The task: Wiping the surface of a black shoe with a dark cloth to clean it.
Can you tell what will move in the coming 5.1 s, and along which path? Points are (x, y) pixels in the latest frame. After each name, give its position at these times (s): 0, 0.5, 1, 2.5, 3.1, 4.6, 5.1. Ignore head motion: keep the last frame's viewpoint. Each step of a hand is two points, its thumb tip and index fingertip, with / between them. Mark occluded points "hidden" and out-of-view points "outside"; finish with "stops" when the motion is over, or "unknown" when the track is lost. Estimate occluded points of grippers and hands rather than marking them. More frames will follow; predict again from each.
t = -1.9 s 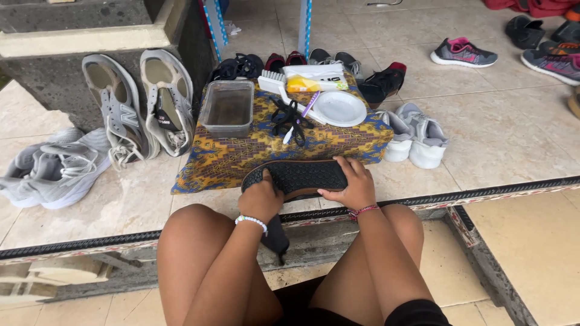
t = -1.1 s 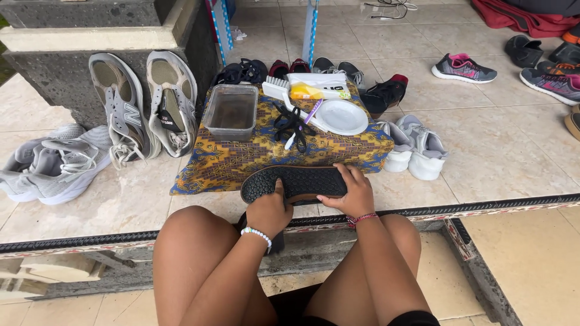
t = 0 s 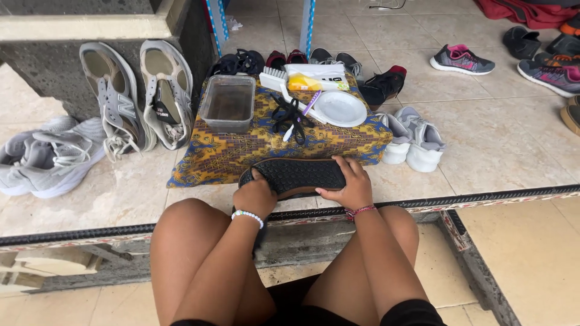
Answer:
dark cloth: (259, 237) (264, 237) (269, 236) (264, 225) (241, 210) (282, 229) (280, 231)
left hand: (275, 197)/(255, 174) (280, 207)/(262, 185) (283, 197)/(258, 179) (277, 186)/(262, 162) (290, 192)/(277, 167) (292, 188)/(278, 164) (292, 186)/(280, 163)

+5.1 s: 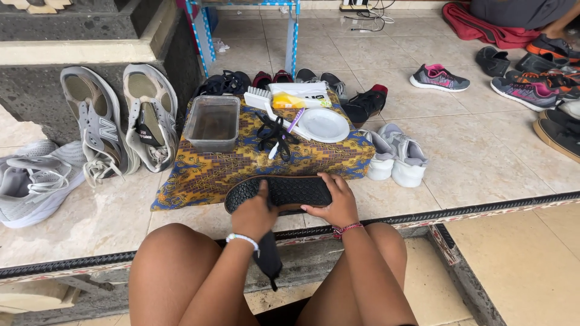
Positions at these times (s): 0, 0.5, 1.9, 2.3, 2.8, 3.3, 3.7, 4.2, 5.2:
dark cloth: (267, 256) (256, 266) (254, 265) (261, 272) (254, 258) (253, 244) (263, 254) (275, 255) (283, 267)
left hand: (278, 209)/(266, 185) (263, 221)/(236, 204) (259, 219)/(230, 203) (267, 227)/(248, 200) (263, 212)/(246, 186) (267, 201)/(249, 182) (273, 209)/(258, 182) (283, 213)/(270, 181) (294, 225)/(286, 192)

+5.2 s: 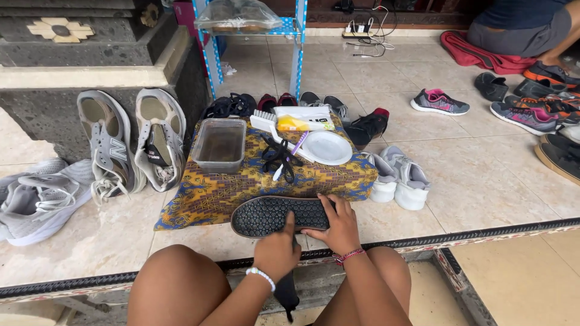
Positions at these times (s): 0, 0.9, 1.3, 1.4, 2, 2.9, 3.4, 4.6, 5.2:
dark cloth: (285, 290) (283, 283) (299, 247) (281, 290) (289, 295) (286, 246) (278, 281) stops
left hand: (297, 246)/(290, 212) (300, 254)/(299, 220) (300, 256)/(300, 222) (298, 252)/(297, 218) (308, 261)/(316, 231) (266, 208)/(263, 200) (292, 236)/(288, 216) (293, 242)/(281, 214) (288, 242)/(277, 212)

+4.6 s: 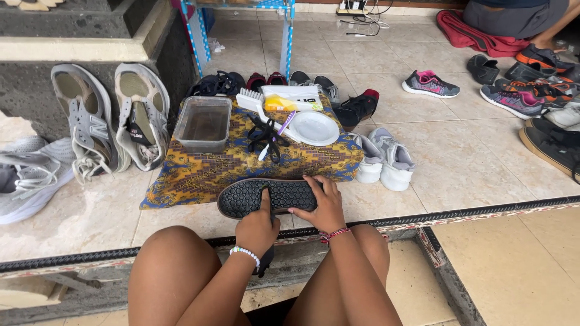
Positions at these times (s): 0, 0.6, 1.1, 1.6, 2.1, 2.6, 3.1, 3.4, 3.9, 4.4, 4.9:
dark cloth: (266, 260) (262, 260) (259, 258) (261, 263) (257, 264) (267, 264) (262, 259) (263, 253) (253, 258) (244, 242) (248, 248)
left hand: (276, 219)/(265, 193) (271, 220)/(261, 191) (265, 216)/(249, 191) (269, 221)/(256, 192) (268, 224)/(258, 194) (277, 228)/(266, 196) (271, 219)/(259, 189) (276, 224)/(269, 194) (268, 219)/(260, 191) (264, 213)/(267, 186) (267, 214)/(260, 184)

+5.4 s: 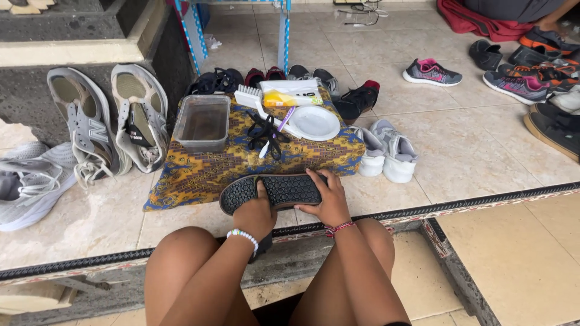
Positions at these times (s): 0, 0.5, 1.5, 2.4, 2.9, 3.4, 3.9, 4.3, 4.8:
dark cloth: (263, 245) (256, 253) (234, 253) (270, 254) (276, 257) (285, 263) (312, 245) (302, 238) (288, 234)
left hand: (275, 213)/(260, 187) (270, 218)/(261, 190) (247, 217)/(240, 192) (283, 227)/(281, 196) (290, 221)/(287, 189) (301, 230)/(301, 197) (329, 215)/(324, 187) (316, 201)/(304, 173) (288, 193)/(273, 166)
right hand: (297, 203)/(307, 169) (297, 206)/(306, 171) (298, 206)/(306, 170) (295, 204)/(306, 170) (295, 204)/(306, 170) (333, 170)/(311, 174) (327, 168)/(311, 170) (336, 168)/(309, 175) (342, 167)/(317, 169)

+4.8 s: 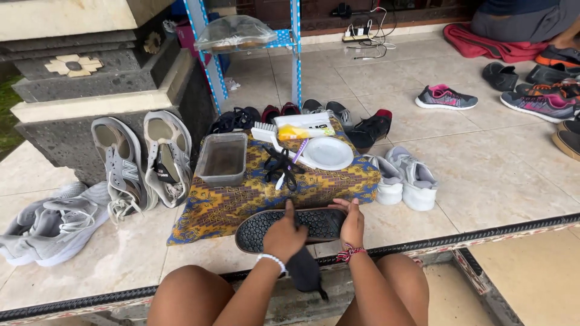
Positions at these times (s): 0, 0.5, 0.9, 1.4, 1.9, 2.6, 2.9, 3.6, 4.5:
black shoe with brown-edged sole: (291, 226) (290, 226) (288, 227) (286, 227) (288, 226) (285, 226) (278, 232) (302, 224) (294, 227)
dark cloth: (305, 270) (314, 299) (312, 277) (304, 285) (293, 276) (289, 276) (329, 289) (273, 286) (258, 287)
left hand: (303, 227)/(288, 200) (334, 260)/(331, 226) (328, 241)/(317, 209) (319, 247)/(314, 215) (299, 236)/(288, 207) (307, 241)/(291, 212) (340, 248)/(330, 220) (275, 248)/(258, 223) (262, 252)/(240, 234)
right hand: (357, 198)/(332, 201) (362, 196)/(331, 201) (358, 198)/(329, 200) (354, 198)/(327, 201) (354, 197)/(328, 202) (349, 202)/(327, 206) (342, 205)/(322, 211) (378, 203)/(344, 204) (341, 209)/(332, 206)

